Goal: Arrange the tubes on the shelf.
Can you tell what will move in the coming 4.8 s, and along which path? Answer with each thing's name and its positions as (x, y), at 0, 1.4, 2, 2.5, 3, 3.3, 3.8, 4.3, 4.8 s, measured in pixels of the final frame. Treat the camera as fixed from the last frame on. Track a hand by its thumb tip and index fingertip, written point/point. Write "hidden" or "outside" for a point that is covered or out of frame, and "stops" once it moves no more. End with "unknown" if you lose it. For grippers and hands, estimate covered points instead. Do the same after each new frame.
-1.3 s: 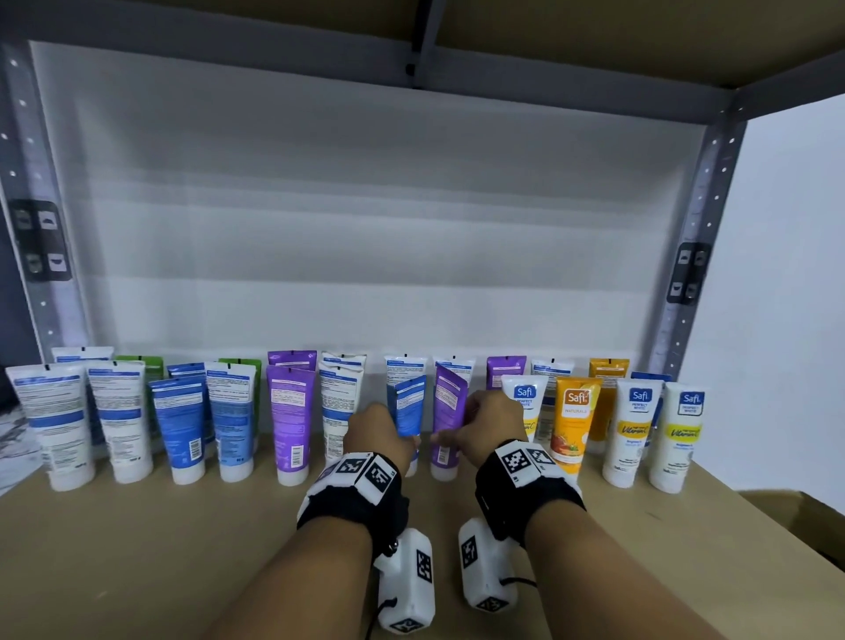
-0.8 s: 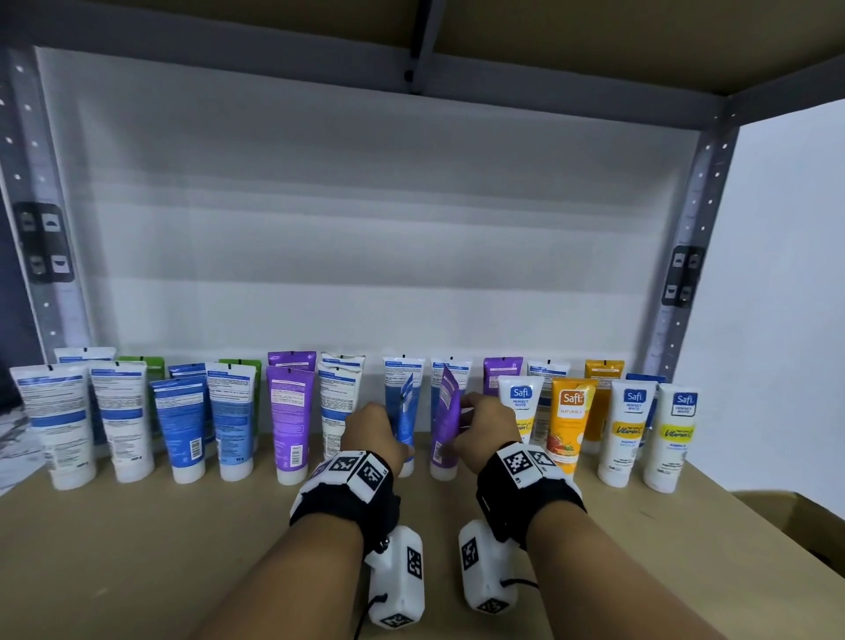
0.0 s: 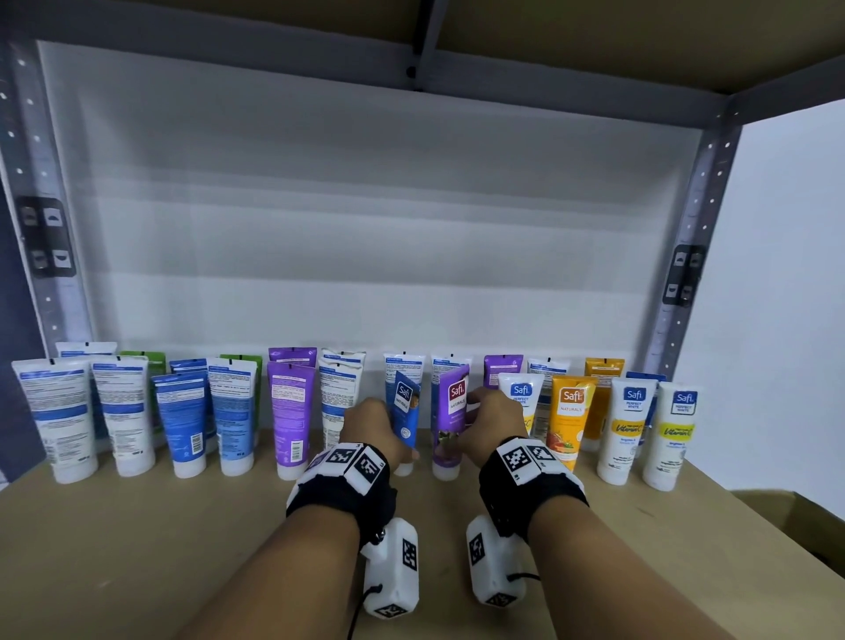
purple Safi Naturals tube: (292, 421) (292, 421) (292, 421) (292, 421) (282, 417) (279, 421) (277, 424) stops
left hand: (419, 454)/(394, 425) (422, 448)/(390, 423) (327, 446)/(311, 438) (298, 431)/(276, 416) (302, 435)/(279, 424) (307, 435)/(281, 430) (308, 445)/(276, 429) (306, 466)/(291, 429) (297, 465)/(289, 426)
right hand: (439, 449)/(459, 409) (440, 446)/(474, 409) (384, 450)/(414, 429) (340, 433)/(372, 406) (335, 420)/(350, 394) (337, 421)/(355, 392) (335, 437)/(359, 402) (340, 441)/(356, 397) (336, 449)/(353, 408)

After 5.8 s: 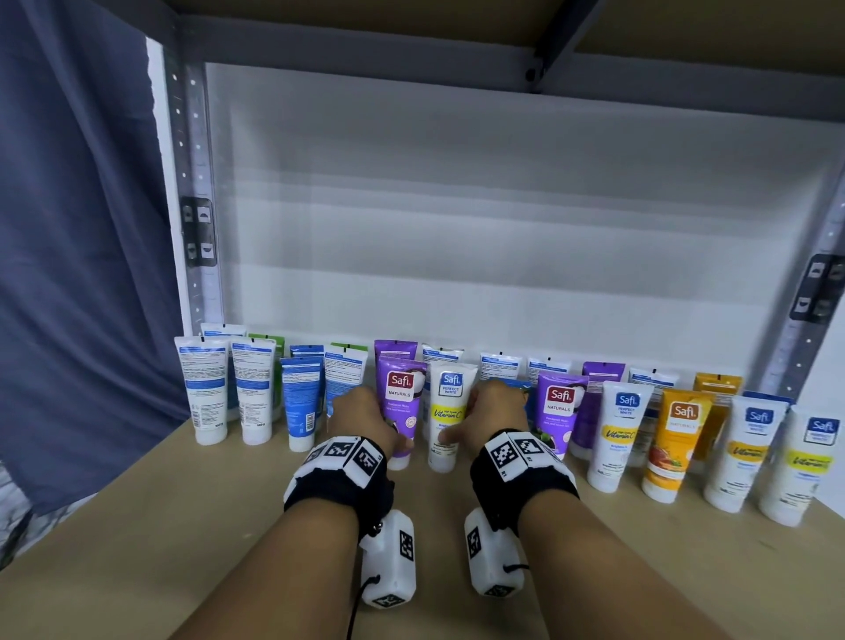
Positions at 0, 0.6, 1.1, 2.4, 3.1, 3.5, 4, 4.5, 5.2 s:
blue Safi Naturals tube: (301, 404) (301, 404) (301, 404) (283, 399) (293, 403) stops
light blue, yellow and white Safi tube: (341, 381) (341, 381) (341, 381) (330, 399) (332, 401) (334, 403) (336, 404) stops
left hand: (415, 444)/(387, 422) (416, 445)/(388, 428) (339, 425)/(320, 419) (320, 404)/(289, 405) (320, 429)/(298, 399) (322, 433)/(303, 400) (324, 431)/(300, 397) (315, 436)/(296, 403) (322, 431)/(296, 399)
right hand: (437, 436)/(460, 412) (441, 439)/(471, 410) (404, 436)/(430, 417) (340, 405)/(366, 388) (336, 411)/(357, 392) (336, 418)/(351, 390) (338, 419)/(350, 381) (335, 424)/(348, 391) (334, 419)/(361, 391)

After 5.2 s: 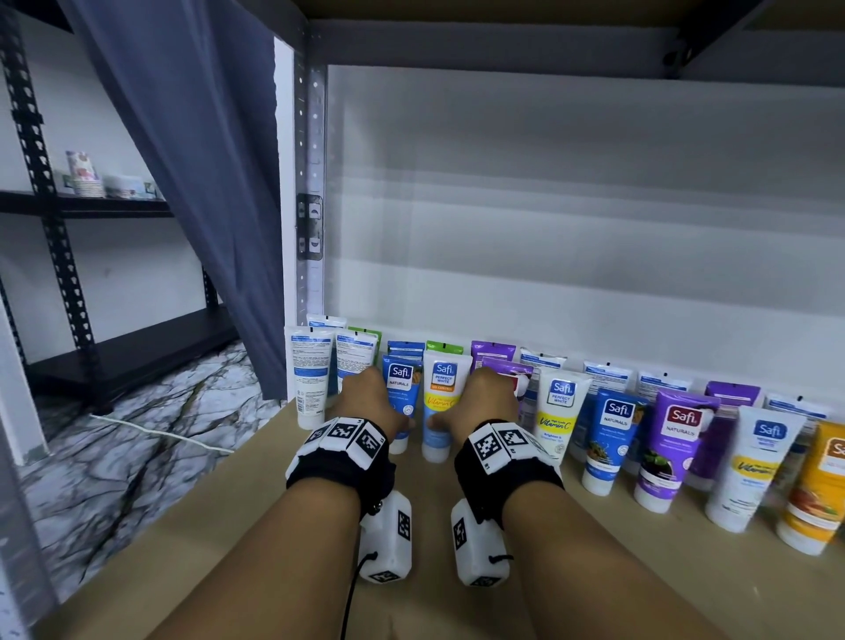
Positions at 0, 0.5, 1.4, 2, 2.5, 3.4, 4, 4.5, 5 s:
blue Safi Naturals tube: (401, 401) (399, 403) (385, 380) stops
light blue, yellow and white Safi tube: (441, 404) (441, 405) (421, 394) stops
white Safi tube with yellow band: (354, 360) (354, 360) (354, 360) (348, 372) (343, 380) (341, 383) (344, 386) stops
left hand: (417, 428)/(391, 394) (404, 426)/(376, 407) (317, 376)/(295, 366) (312, 373)/(299, 358) (316, 376)/(295, 366) (319, 406)/(309, 365) (320, 404)/(301, 367) stops
right hand: (431, 417)/(458, 392) (422, 435)/(452, 406) (336, 398)/(353, 391) (352, 380)/(366, 369) (348, 376)/(367, 365) (337, 394)/(351, 353) (333, 400)/(355, 358) (317, 397)/(351, 368) (326, 392)/(365, 370)

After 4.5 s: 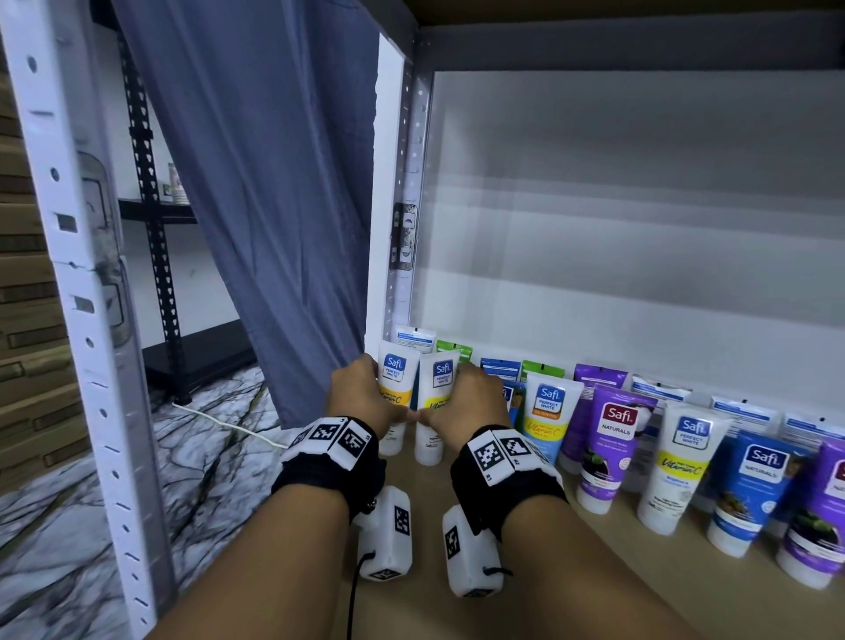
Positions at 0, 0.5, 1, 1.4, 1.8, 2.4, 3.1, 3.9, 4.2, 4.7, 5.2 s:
left hand: (420, 418)/(391, 381) (414, 417)/(390, 381) (417, 418)/(388, 379) (398, 401)/(375, 362) (406, 315)/(417, 293) (411, 316)/(423, 306) (417, 321)/(422, 327) (432, 328)/(418, 308) (422, 331)/(417, 318) (412, 326)/(427, 322) (414, 329)/(430, 327)
right hand: (410, 414)/(443, 385) (420, 409)/(458, 388) (425, 409)/(458, 390) (428, 404)/(472, 384) (476, 358)/(495, 321) (463, 315)/(460, 308) (472, 327)/(464, 332) (449, 337)/(459, 329) (452, 335)/(457, 326) (468, 324)/(464, 321) (457, 332)/(448, 335)

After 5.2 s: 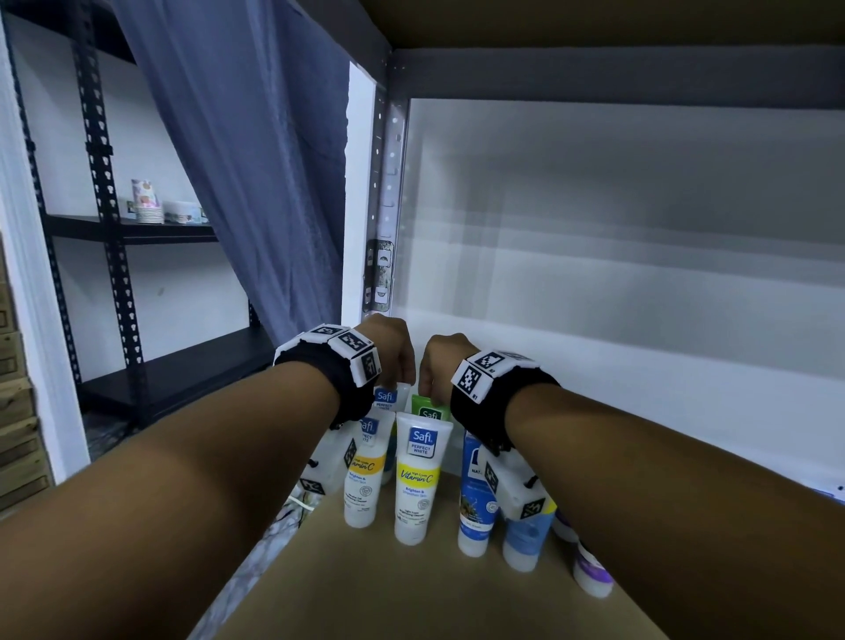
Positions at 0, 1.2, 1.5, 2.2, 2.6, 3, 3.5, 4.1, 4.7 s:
green Safi tube: (430, 408) hidden hidden hidden hidden hidden hidden hidden (477, 410)
right hand: (439, 381)/(429, 383) (529, 394)/(522, 379) (539, 398)/(529, 396) (523, 411)/(541, 391) (525, 407)/(531, 387) (541, 405)/(533, 400) (526, 402)/(520, 390) (597, 405)/(582, 399) (677, 445)/(655, 433)

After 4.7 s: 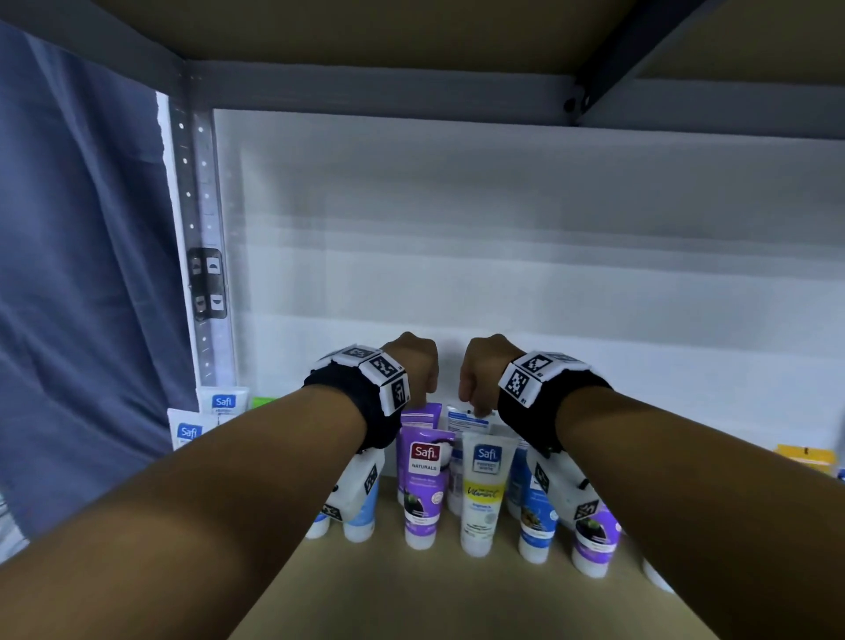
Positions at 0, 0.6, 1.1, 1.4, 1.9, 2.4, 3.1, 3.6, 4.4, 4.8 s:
left hand: (420, 392)/(429, 387) (408, 386)/(429, 405) (437, 383)/(416, 373) (441, 402)/(417, 387) (416, 402)/(416, 390) (410, 392)/(423, 399) (428, 371)/(439, 366) (530, 386)/(533, 376) (538, 419)/(551, 417) (553, 392)/(539, 390)
right hand: (482, 409)/(467, 402) (492, 400)/(471, 411) (449, 400)/(474, 390) (449, 412)/(476, 396) (480, 399)/(474, 393) (482, 409)/(462, 402) (523, 386)/(502, 380) (601, 393)/(590, 381) (614, 429)/(598, 428) (591, 399)/(594, 389)

